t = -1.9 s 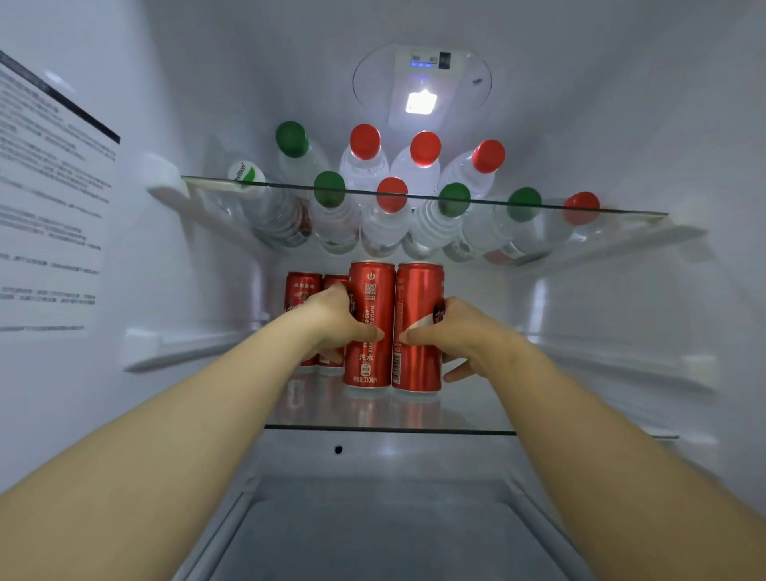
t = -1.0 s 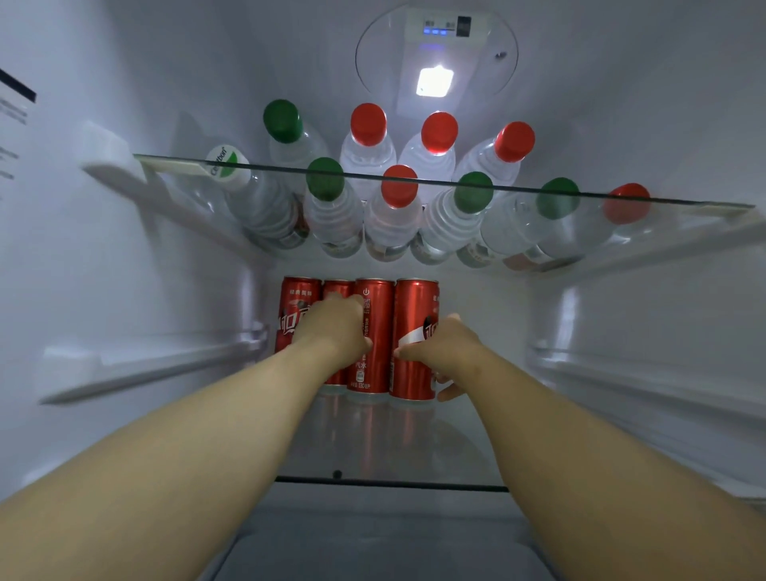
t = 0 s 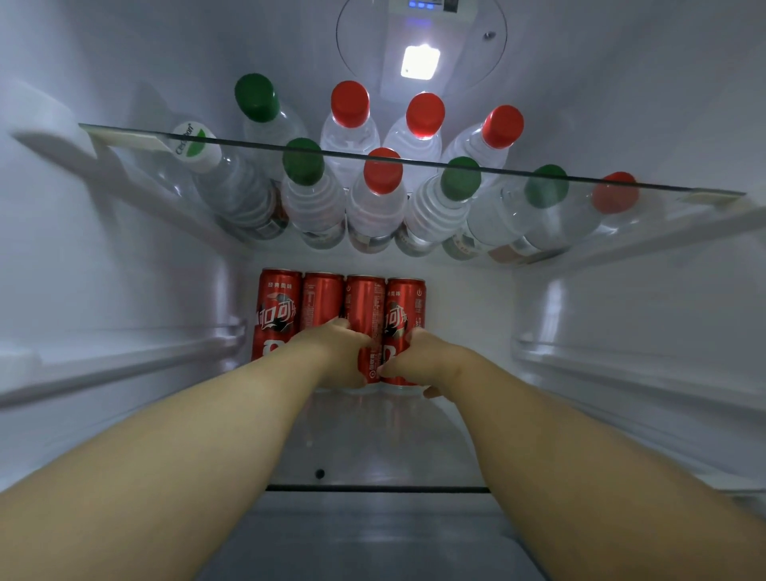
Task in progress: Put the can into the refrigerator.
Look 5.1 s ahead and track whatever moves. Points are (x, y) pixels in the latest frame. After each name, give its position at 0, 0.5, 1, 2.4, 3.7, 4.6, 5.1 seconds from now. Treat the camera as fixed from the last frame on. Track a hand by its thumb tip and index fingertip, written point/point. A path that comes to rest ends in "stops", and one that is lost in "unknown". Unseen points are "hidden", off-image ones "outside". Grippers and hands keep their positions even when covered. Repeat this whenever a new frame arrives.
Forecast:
left hand: (369, 374)/(377, 333) (356, 361)/(361, 334) (341, 342)/(338, 345) outside unknown
right hand: (380, 370)/(396, 341) (374, 366)/(385, 345) (385, 341)/(397, 342) outside unknown

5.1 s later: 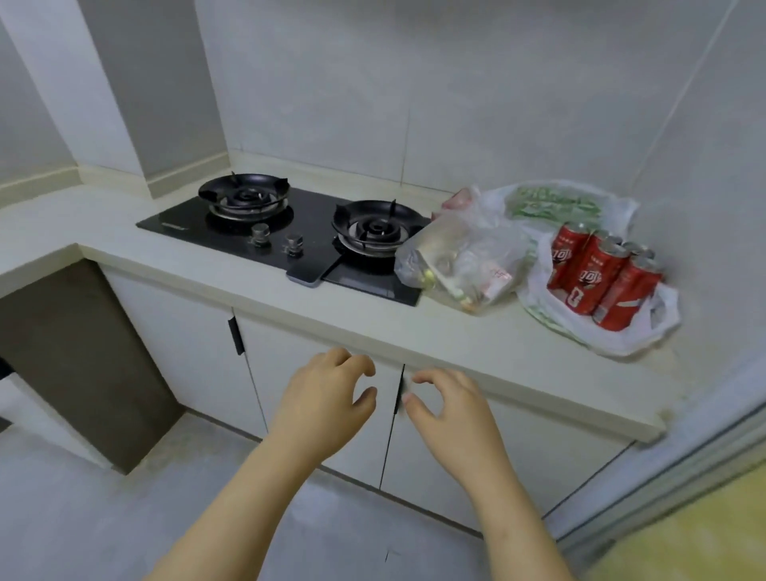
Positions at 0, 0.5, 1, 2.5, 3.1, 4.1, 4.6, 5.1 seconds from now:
red cola can: (595, 277) (595, 277) (595, 277) (596, 278) (577, 280) (573, 281) stops
left hand: (379, 374)/(378, 353) (435, 298)/(437, 287) (550, 264)/(550, 256) (614, 268)/(595, 260) (600, 266)/(585, 241) (599, 277)/(593, 250) (596, 282)/(587, 259) (592, 287)/(589, 254)
right hand: (406, 387)/(406, 367) (458, 308)/(460, 297) (568, 276)/(568, 268) (602, 296)/(636, 262) (606, 293)/(636, 261) (599, 287)/(628, 279) (605, 291)/(637, 276) (597, 292)/(629, 272)

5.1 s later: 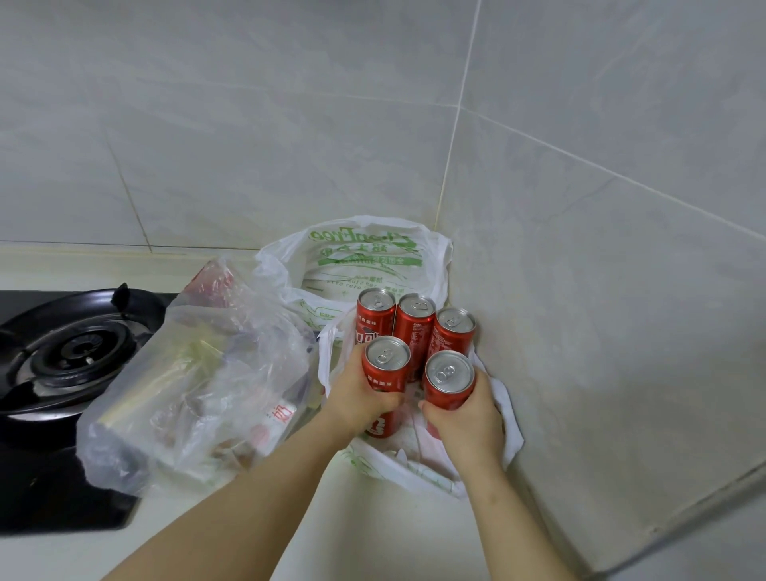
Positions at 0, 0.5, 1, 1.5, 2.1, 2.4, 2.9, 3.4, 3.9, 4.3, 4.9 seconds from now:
red cola can: (384, 386) (369, 366) (179, 444) hidden hidden hidden hidden hidden hidden hidden hidden
red cola can: (446, 393) (449, 367) (286, 411) outside hidden hidden hidden hidden hidden hidden hidden
left hand: (407, 403)/(392, 351) (394, 381)/(358, 332) (214, 458)/(159, 394) unknown
right hand: (418, 402)/(449, 366) (409, 385)/(445, 340) (250, 450)/(273, 380) outside unknown

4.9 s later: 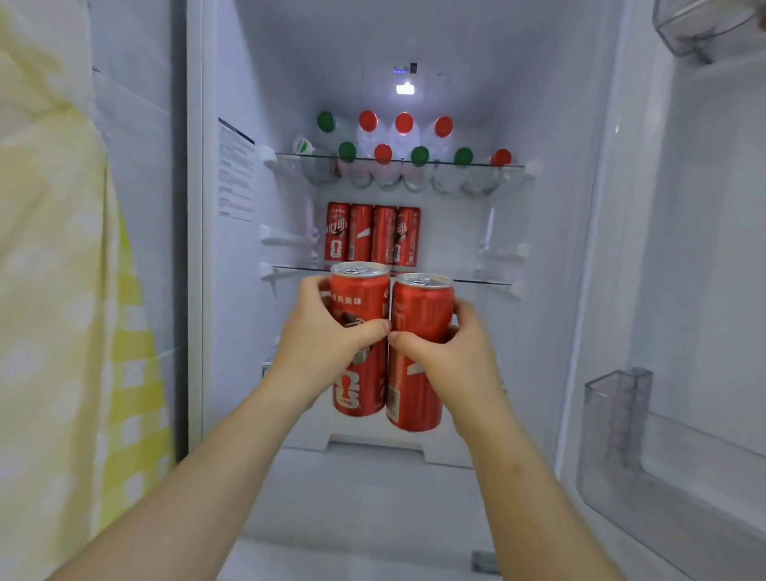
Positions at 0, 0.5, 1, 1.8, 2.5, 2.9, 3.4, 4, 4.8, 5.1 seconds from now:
red cola can: (359, 339) (373, 234) (386, 220) (396, 232) (414, 237) (420, 239) (420, 237) (425, 238) (432, 239) (432, 240)
red cola can: (419, 351) (416, 247) (424, 228) (435, 235) (444, 240) (449, 241) stops
left hand: (391, 318)/(351, 279) (393, 209)/(362, 191) (402, 198)/(378, 186) (409, 228)/(392, 209) (425, 237)/(412, 226) (430, 239)/(413, 230) (422, 239)/(413, 224) (418, 263)/(427, 237) (427, 270)/(437, 241) (428, 267)/(435, 243)
right hand: (388, 330)/(423, 296) (390, 222)/(416, 201) (402, 206)/(425, 189) (416, 237)/(434, 214) (427, 243)/(444, 230) (429, 245)/(451, 233) (444, 250)/(456, 243) (433, 253)/(437, 247) (429, 259)/(432, 258) (426, 261)/(430, 259)

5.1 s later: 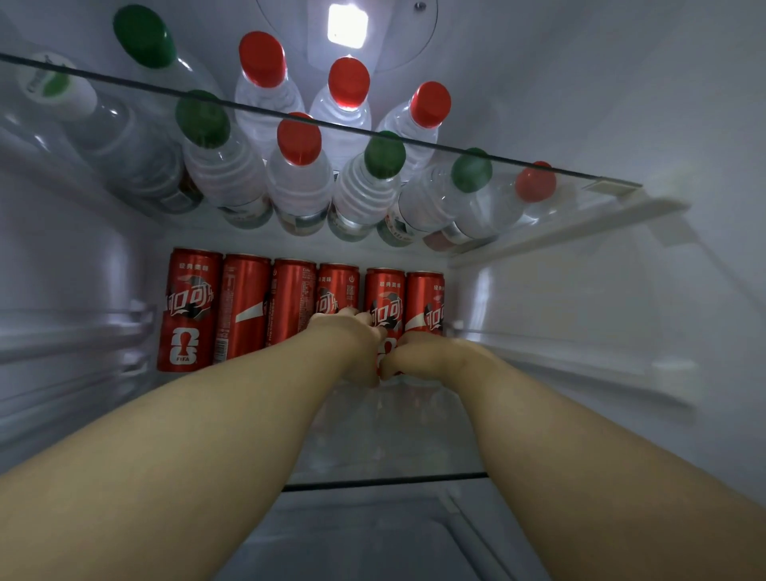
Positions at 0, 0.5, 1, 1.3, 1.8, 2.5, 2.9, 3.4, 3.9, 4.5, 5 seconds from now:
left hand: (381, 377)/(386, 328) (361, 346)/(362, 333) (365, 517)/(356, 454) outside unknown
right hand: (379, 367)/(381, 359) (396, 363)/(401, 351) (412, 485)/(416, 404) outside unknown

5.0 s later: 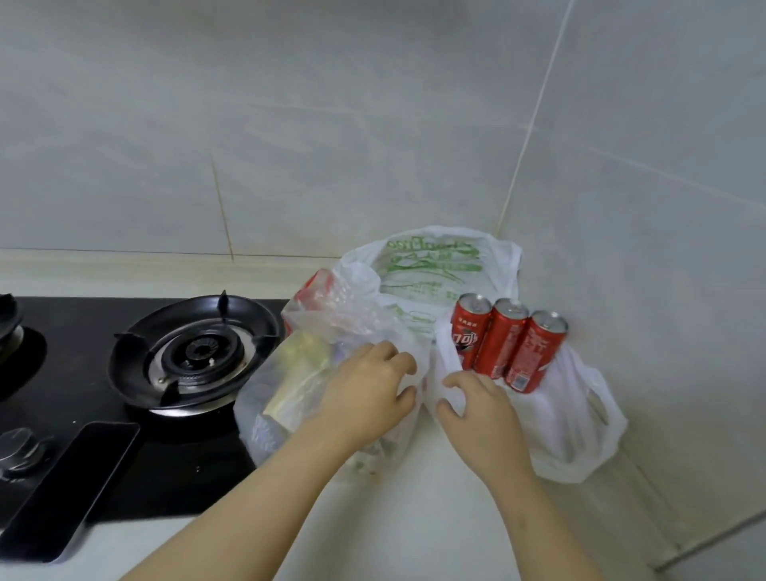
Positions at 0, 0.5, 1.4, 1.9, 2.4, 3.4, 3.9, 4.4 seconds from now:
red cola can: (468, 331) (468, 331) (468, 335) (465, 337) (465, 348) (468, 360) stops
red cola can: (500, 339) (500, 339) (495, 340) (494, 342) (496, 349) (500, 367) stops
left hand: (418, 375)/(418, 353) (474, 326)/(469, 313) (485, 326)/(473, 291) (474, 341)/(467, 302) (478, 344)/(465, 303) (487, 368)/(475, 332) (486, 376)/(463, 339) (491, 378)/(463, 339)
right hand: (444, 398)/(442, 378) (500, 336)/(503, 316) (491, 319)/(500, 284) (487, 328)/(494, 289) (486, 336)/(497, 298) (484, 370)/(499, 338) (482, 369)/(495, 341) (485, 377)/(496, 343)

